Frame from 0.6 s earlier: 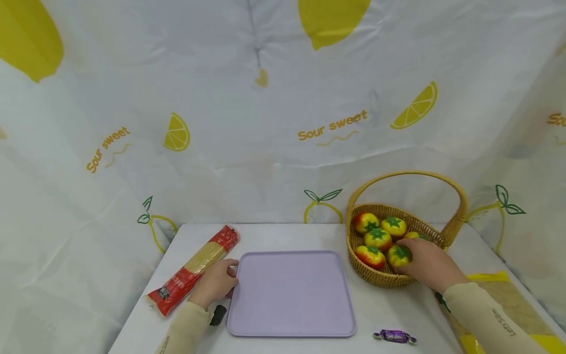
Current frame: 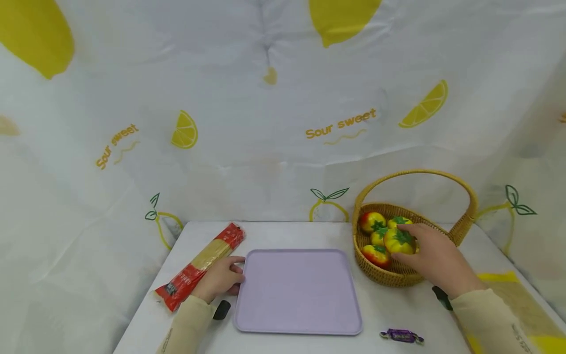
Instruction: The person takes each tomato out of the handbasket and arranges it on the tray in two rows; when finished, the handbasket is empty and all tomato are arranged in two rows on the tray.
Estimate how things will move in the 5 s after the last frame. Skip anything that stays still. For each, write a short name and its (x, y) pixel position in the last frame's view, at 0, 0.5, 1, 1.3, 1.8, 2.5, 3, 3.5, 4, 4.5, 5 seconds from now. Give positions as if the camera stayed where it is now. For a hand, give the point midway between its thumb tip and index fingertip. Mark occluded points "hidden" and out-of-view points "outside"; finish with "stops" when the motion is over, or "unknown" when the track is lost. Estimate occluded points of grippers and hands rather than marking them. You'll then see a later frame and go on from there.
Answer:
yellow-red tomato: (400, 242) (333, 242) (293, 251) (278, 259) (267, 263) (262, 267) stops
right hand: (403, 243) (337, 242) (298, 252) (281, 260) (270, 264) (265, 266) (265, 267) (269, 262) (350, 252) (425, 244) (427, 247)

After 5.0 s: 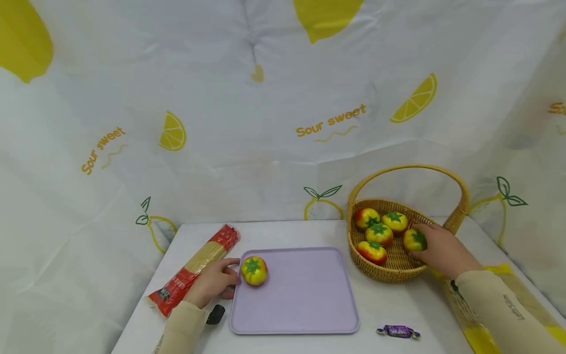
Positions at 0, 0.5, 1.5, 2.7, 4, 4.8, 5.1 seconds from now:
yellow-red tomato: (415, 241) (415, 238) (332, 241) (289, 265) (288, 268) stops
right hand: (421, 241) (419, 238) (335, 240) (291, 266) (290, 268) (293, 262) (325, 252)

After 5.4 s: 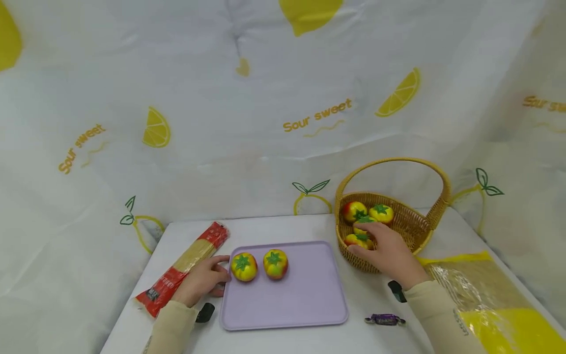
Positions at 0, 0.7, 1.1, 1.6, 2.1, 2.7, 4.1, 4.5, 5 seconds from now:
yellow-red tomato: (358, 242) (358, 243) (360, 242) (350, 230) (323, 240) (311, 254) (310, 258) stops
right hand: (359, 238) (364, 242) (365, 242) (356, 231) (329, 241) (317, 256) (315, 259) (332, 247) (383, 233)

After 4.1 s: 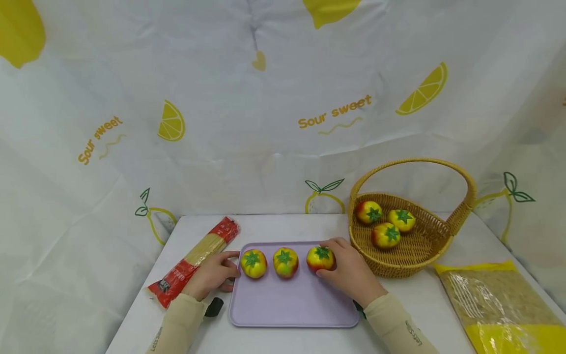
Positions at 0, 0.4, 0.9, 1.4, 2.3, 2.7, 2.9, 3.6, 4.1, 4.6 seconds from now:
yellow-red tomato: (386, 236) (386, 236) (389, 236) (388, 235) (388, 236) (363, 237) (330, 246) (255, 294) (250, 299) (250, 300)
right hand: (326, 260) (344, 248) (399, 237) (393, 234) (391, 234) (364, 236) (332, 246) (256, 294) (251, 299) (249, 299)

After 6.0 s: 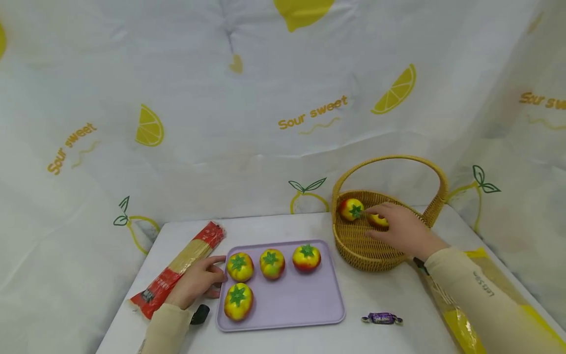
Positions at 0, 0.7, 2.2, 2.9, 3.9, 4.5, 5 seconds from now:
yellow-red tomato: (378, 219) (382, 216) (377, 217) (328, 249) (282, 295) (279, 298) (278, 299)
right hand: (372, 223) (390, 209) (381, 219) (333, 251) (285, 299) (282, 303) (282, 304)

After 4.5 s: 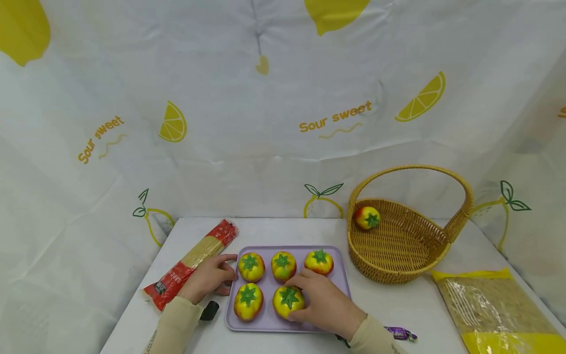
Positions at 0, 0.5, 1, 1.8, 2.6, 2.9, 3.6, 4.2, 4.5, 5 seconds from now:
yellow-red tomato: (367, 217) (367, 217) (367, 217) (367, 217) (368, 218) (368, 217) (368, 224) (371, 224) (372, 229) (357, 252)
right hand: (292, 306) (291, 307) (291, 306) (353, 249) (382, 216) (379, 217) (373, 224) (376, 224) (376, 229) (361, 254)

